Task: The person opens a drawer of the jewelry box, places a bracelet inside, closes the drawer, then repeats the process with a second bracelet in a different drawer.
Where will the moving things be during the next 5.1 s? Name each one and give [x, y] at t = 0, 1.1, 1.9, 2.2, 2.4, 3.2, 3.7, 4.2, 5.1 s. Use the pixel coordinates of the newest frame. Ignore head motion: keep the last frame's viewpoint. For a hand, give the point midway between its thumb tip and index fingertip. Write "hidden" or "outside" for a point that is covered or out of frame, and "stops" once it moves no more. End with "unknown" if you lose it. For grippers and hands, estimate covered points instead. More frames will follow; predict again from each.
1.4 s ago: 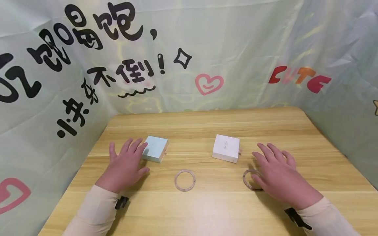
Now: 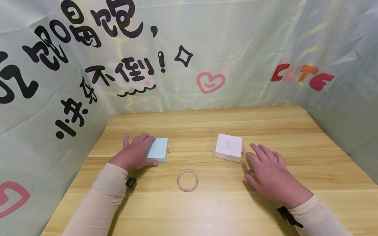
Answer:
light blue jewelry box: [157, 149] [172, 153] stops
left hand: [159, 151] [175, 155] unknown
right hand: [249, 166] [239, 172] [219, 168] [212, 165] [209, 164] [199, 159] [195, 157] [191, 155] [186, 157]

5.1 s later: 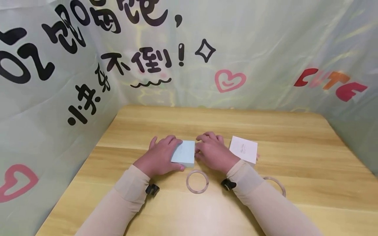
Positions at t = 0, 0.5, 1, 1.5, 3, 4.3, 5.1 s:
black-lined jewelry box drawer: hidden hidden hidden [197, 146] [204, 147] [208, 147] [210, 148]
right hand: [199, 158] [199, 157] [198, 158] [202, 158] [215, 158] [226, 159] [228, 159]

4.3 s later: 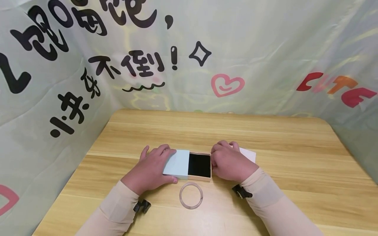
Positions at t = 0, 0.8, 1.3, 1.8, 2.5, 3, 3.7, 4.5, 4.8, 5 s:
right hand: [221, 170] [224, 171] [223, 170] [223, 168] [219, 166] [214, 168] [207, 172] [200, 179] stops

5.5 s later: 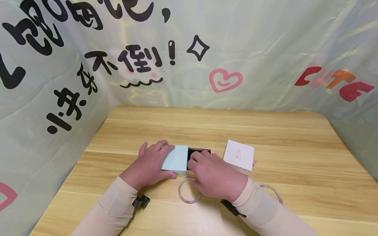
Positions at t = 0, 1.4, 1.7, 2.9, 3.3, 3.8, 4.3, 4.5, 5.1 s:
right hand: [198, 177] [195, 184] [194, 186] [187, 189] [188, 192] stops

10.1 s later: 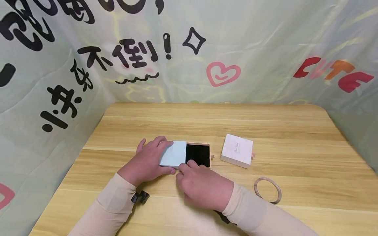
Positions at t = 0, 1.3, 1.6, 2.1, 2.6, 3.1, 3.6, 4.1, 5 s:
translucent pink bracelet: hidden hidden [189, 161] [190, 156] [190, 155] [190, 155] [190, 154] [190, 154] [194, 155]
right hand: [188, 185] [196, 168] [195, 166] [193, 162] [195, 157] [195, 157] [194, 157] [194, 157] [196, 154]

